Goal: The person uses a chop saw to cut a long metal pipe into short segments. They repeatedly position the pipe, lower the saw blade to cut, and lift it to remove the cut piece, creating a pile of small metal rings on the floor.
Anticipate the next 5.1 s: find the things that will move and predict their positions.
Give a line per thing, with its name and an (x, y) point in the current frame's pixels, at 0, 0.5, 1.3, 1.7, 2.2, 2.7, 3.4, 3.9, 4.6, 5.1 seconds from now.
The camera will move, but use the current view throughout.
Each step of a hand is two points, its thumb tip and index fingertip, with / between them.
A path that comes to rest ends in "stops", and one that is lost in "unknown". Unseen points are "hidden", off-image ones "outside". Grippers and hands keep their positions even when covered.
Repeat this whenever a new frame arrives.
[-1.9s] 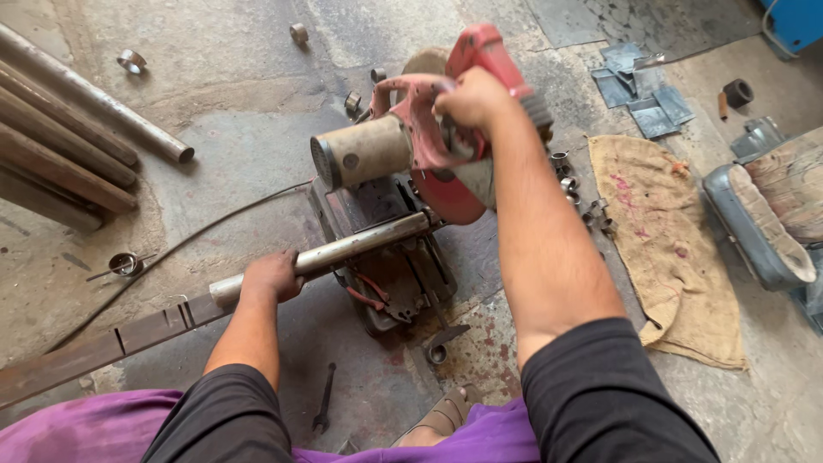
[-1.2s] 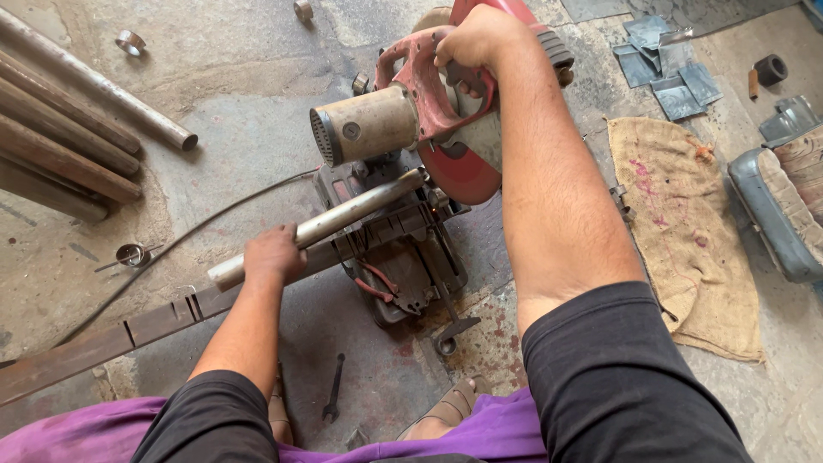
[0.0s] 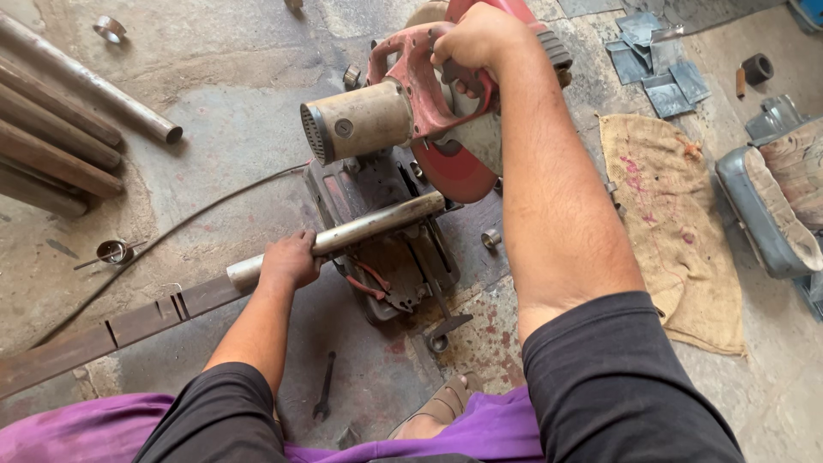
red chop saw: (422, 98) (423, 115) (428, 133) (428, 135) (428, 137) (431, 139) (431, 144) (432, 148) (433, 152) (433, 157)
right hand: (438, 62)/(452, 64) (445, 93)/(454, 93) (448, 122)/(453, 120) (450, 124)/(452, 123) (452, 130)/(454, 128) (452, 133)/(456, 129) (452, 144)/(460, 139) (451, 154)/(461, 148) (454, 169)/(463, 155) (453, 178)/(463, 160)

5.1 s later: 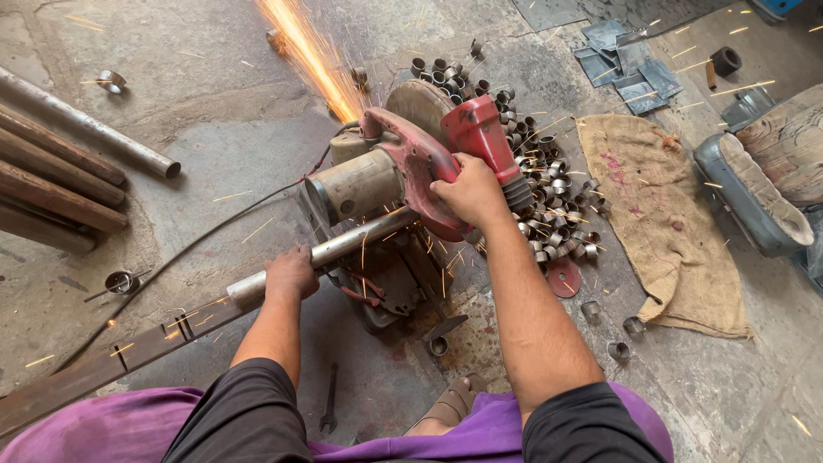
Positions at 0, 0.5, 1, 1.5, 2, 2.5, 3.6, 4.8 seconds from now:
shiny steel pipe: (323, 253) (322, 255) (323, 254) (323, 254) (322, 256) (314, 248) (339, 241) (334, 246)
red chop saw: (414, 168) (415, 172) (415, 175) (416, 176) (419, 180) (400, 130) (399, 121) (400, 143)
left hand: (307, 273)/(305, 252) (313, 272)/(307, 253) (311, 272)/(309, 251) (310, 271)/(310, 251) (315, 273)/(309, 253) (295, 274)/(285, 256) (320, 263)/(319, 238) (319, 267)/(314, 245)
right hand: (434, 187)/(443, 169) (436, 191)/(446, 172) (438, 196)/(447, 178) (439, 198)/(447, 182) (442, 201)/(447, 182) (415, 110)/(421, 109) (410, 92)/(420, 96) (420, 130)/(422, 130)

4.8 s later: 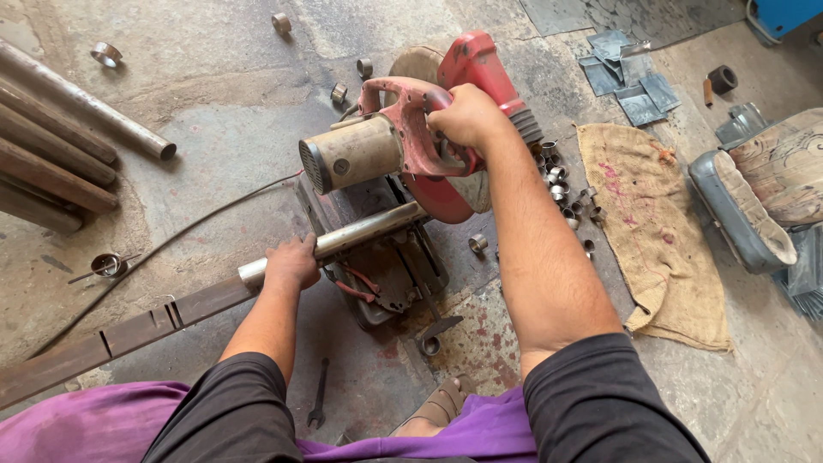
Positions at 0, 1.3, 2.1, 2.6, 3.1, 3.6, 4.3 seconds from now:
red chop saw: (411, 136) (417, 139) (419, 139) (421, 143) (421, 148) (423, 155) (422, 161)
left hand: (315, 264)/(311, 241) (312, 248)/(312, 232) stops
right hand: (433, 124)/(436, 124) (436, 131)/(440, 124) (437, 133)/(443, 125) (441, 140)/(447, 134) (444, 149)/(448, 143) (445, 159)/(450, 151) (444, 173)/(450, 161)

